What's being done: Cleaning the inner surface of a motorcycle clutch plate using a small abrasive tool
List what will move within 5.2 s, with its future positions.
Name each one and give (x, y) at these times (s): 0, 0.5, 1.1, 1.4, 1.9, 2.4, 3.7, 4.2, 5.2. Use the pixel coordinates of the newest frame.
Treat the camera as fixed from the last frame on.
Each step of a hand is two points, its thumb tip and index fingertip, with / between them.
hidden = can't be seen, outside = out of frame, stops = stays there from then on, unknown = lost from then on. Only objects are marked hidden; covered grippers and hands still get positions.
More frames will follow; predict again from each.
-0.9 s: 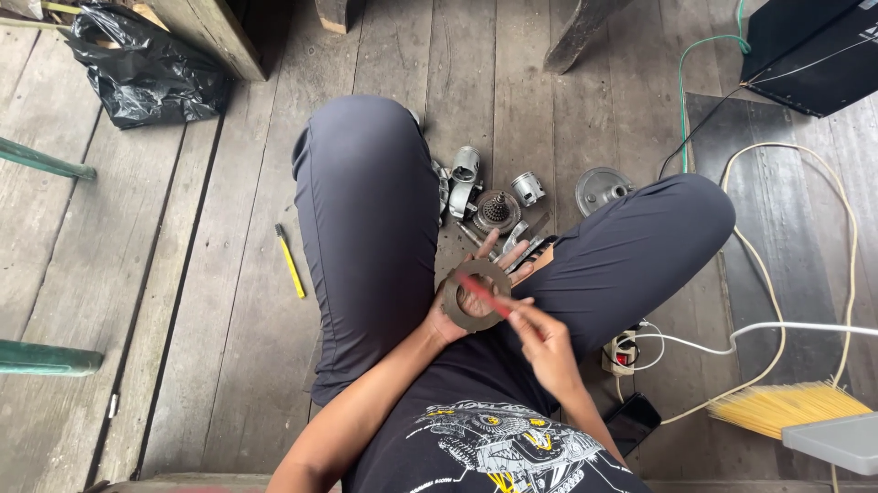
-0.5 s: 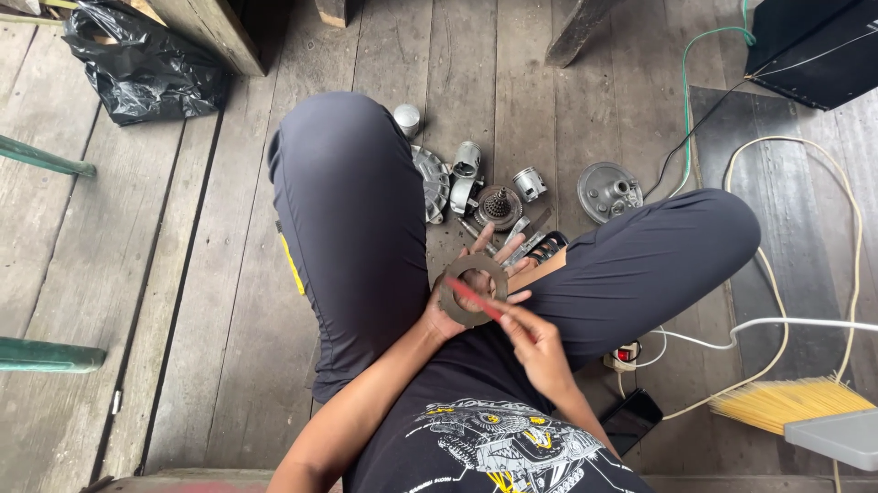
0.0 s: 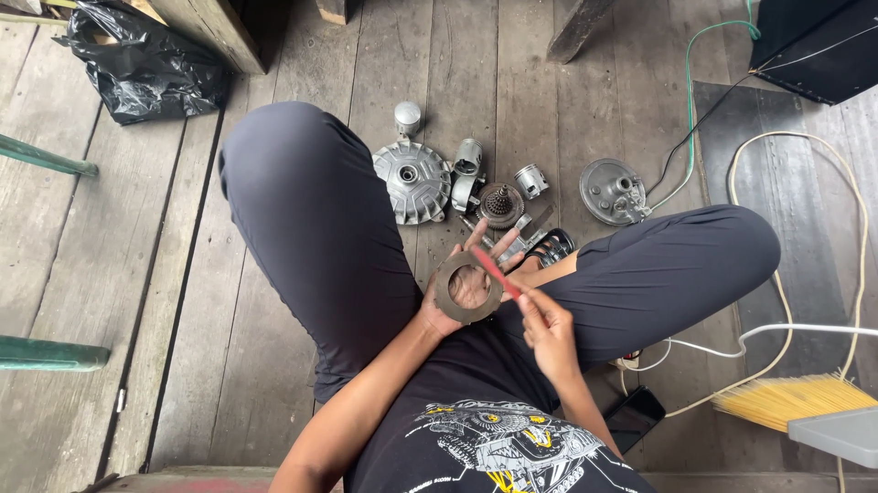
red abrasive stick tool: (497, 273) (501, 267) (466, 298) (482, 283) (482, 281) (465, 296) (461, 305) (477, 299) (493, 274)
right hand: (520, 300)/(508, 284) (524, 295)/(512, 279) (499, 313)/(485, 300) (508, 304)/(495, 289) (506, 306)/(493, 291) (495, 311)/(481, 300) (496, 317)/(482, 314) (507, 317)/(490, 307) (518, 304)/(502, 293)

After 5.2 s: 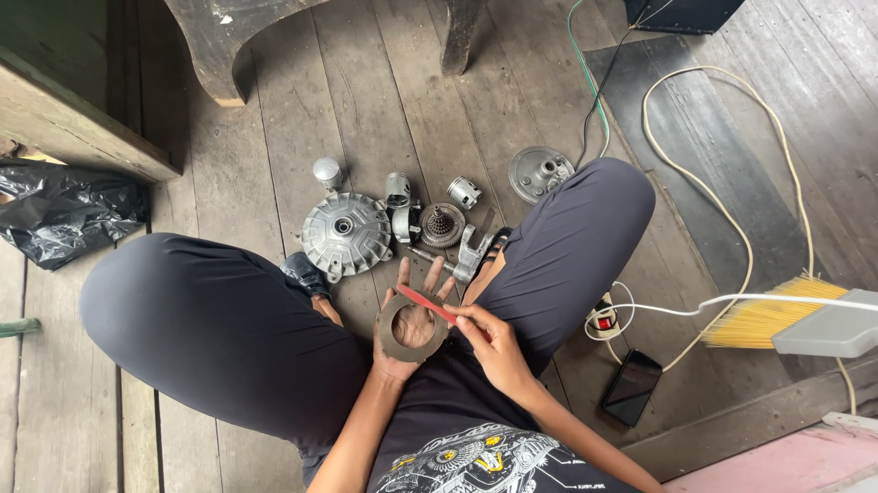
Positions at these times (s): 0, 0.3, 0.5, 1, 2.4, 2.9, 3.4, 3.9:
red abrasive stick tool: (427, 304) (409, 348) (425, 311) (420, 330) (411, 338) (419, 323) (427, 295) (428, 295)
right hand: (458, 324)/(442, 318) (443, 346)/(426, 343) (456, 327)/(439, 321) (448, 335)/(430, 330) (445, 337)/(428, 336) (447, 329)/(430, 325) (458, 316)/(441, 310) (457, 314)/(441, 304)

